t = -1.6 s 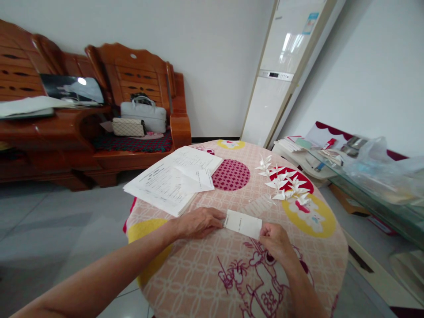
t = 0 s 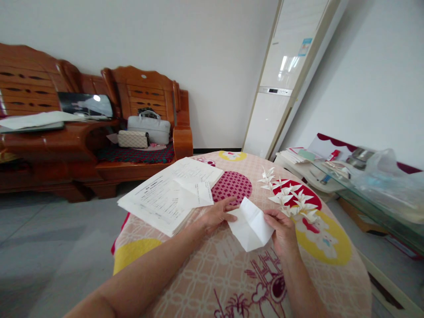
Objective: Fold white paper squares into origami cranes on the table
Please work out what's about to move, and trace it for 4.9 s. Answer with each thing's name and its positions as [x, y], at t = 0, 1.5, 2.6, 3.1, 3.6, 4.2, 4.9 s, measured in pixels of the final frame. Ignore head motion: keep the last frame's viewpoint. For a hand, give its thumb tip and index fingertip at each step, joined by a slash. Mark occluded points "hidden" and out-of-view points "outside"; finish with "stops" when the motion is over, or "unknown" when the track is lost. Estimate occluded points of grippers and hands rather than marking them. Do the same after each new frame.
small white printed paper square: [250, 224] [249, 224] [244, 226] [244, 227] [239, 227] [239, 231] [241, 232]
left hand: [238, 221]/[241, 199] [236, 212]/[240, 209] [240, 215]/[240, 214] [238, 216]/[239, 216] [243, 216]/[241, 216] [246, 221]/[247, 222] [245, 225]/[248, 227]
right hand: [265, 216]/[267, 213] [263, 220]/[264, 213] [253, 222]/[251, 216] [254, 222]/[249, 218] [249, 225]/[246, 231] [252, 228]/[247, 229] [253, 230]/[247, 233]

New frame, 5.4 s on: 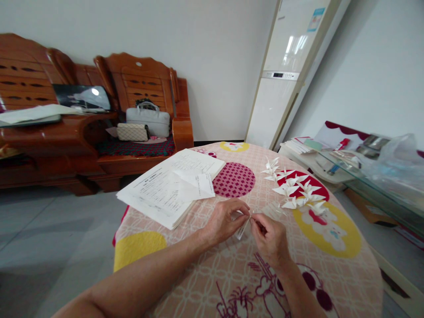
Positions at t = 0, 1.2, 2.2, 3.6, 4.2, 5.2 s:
small white printed paper square: [243, 226] [246, 214] [243, 231] stops
left hand: [247, 217]/[250, 218] [248, 216]/[250, 216] [250, 218]/[245, 215] [242, 220]/[245, 224] [237, 227]/[248, 229] [233, 232]/[247, 228]
right hand: [255, 221]/[249, 222] [255, 221]/[250, 221] [250, 223]/[250, 229] [252, 219]/[255, 226] [252, 225]/[246, 232] [259, 244]/[244, 243]

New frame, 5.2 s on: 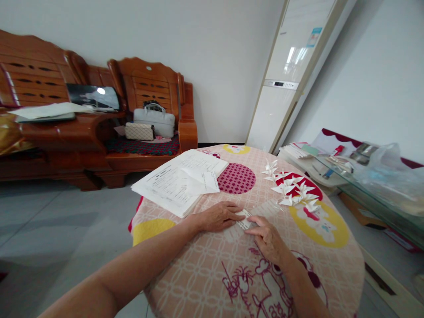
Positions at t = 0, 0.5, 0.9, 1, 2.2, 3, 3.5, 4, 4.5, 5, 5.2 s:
small white printed paper square: [244, 221] [243, 219] [242, 218] [243, 218] [244, 216] [237, 209] [245, 211] [247, 219] [252, 213] [255, 211] [255, 210]
right hand: [259, 234]/[245, 233] [259, 231]/[246, 220] [261, 230]/[247, 223] [260, 229]/[247, 224] [250, 211]/[249, 216] [253, 209]/[252, 215] [252, 205]/[250, 209] [251, 207]/[251, 212] [256, 204]/[256, 206] [261, 203]/[260, 206] [261, 204]/[260, 207]

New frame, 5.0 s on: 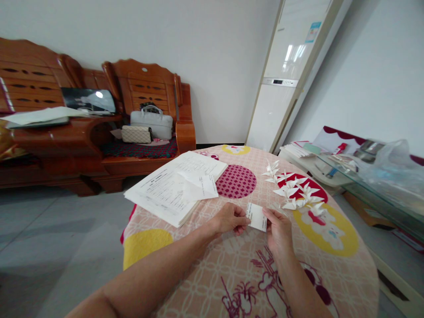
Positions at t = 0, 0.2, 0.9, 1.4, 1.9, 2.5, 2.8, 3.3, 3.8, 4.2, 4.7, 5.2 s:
small white printed paper square: [257, 217] [257, 217] [250, 214] [245, 220] [244, 222] [247, 224] stops
left hand: [253, 223]/[245, 226] [252, 222]/[243, 229] [243, 211]/[238, 217] [232, 216]/[230, 222] [230, 220]/[229, 224] [241, 232]/[247, 228] [245, 231]/[246, 230] [245, 229]/[246, 229] stops
right hand: [263, 209]/[262, 212] [263, 209]/[262, 213] [259, 211]/[259, 216] [255, 217]/[257, 228] [255, 215]/[254, 221] [256, 226]/[247, 224] [255, 228]/[248, 224] [254, 230]/[249, 224] [253, 232]/[249, 226] [253, 231]/[250, 226] [253, 228]/[250, 229] [252, 229]/[250, 233]

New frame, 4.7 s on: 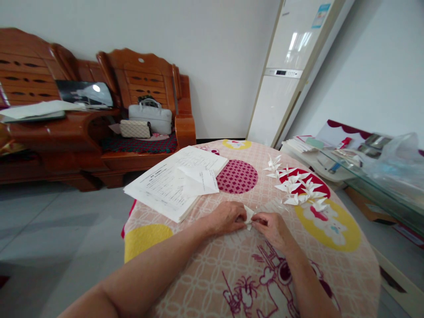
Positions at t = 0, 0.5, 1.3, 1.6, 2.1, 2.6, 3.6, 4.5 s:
small white printed paper square: [249, 216] [249, 216] [248, 218] [247, 228] [248, 231] [248, 232] [247, 231] [243, 229]
left hand: [244, 226]/[244, 223] [244, 223]/[245, 224] [243, 218]/[243, 220] [244, 226]/[242, 229] [242, 230]/[240, 233] [242, 229]/[240, 232] [243, 228]/[240, 231] [231, 230]/[233, 233]
right hand: [254, 223]/[251, 224] [253, 224]/[251, 228] [252, 220]/[252, 228] [252, 229]/[253, 236] [253, 235]/[253, 241] [253, 235]/[253, 239] [251, 230]/[251, 235] [253, 232]/[251, 236]

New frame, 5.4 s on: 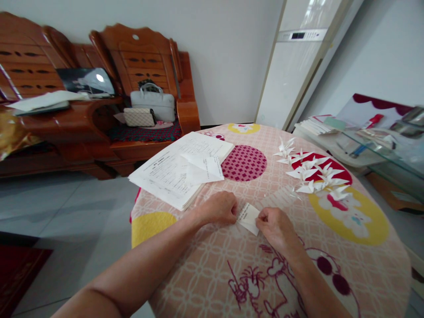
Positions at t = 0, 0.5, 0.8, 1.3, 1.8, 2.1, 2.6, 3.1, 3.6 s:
left hand: [231, 217]/[233, 220] [244, 218]/[252, 222] [242, 220]/[251, 225] [244, 234]/[248, 231] [244, 233]/[246, 231] [244, 233]/[248, 230] [240, 231]/[241, 230] [245, 203]/[256, 195] [252, 214]/[249, 214]

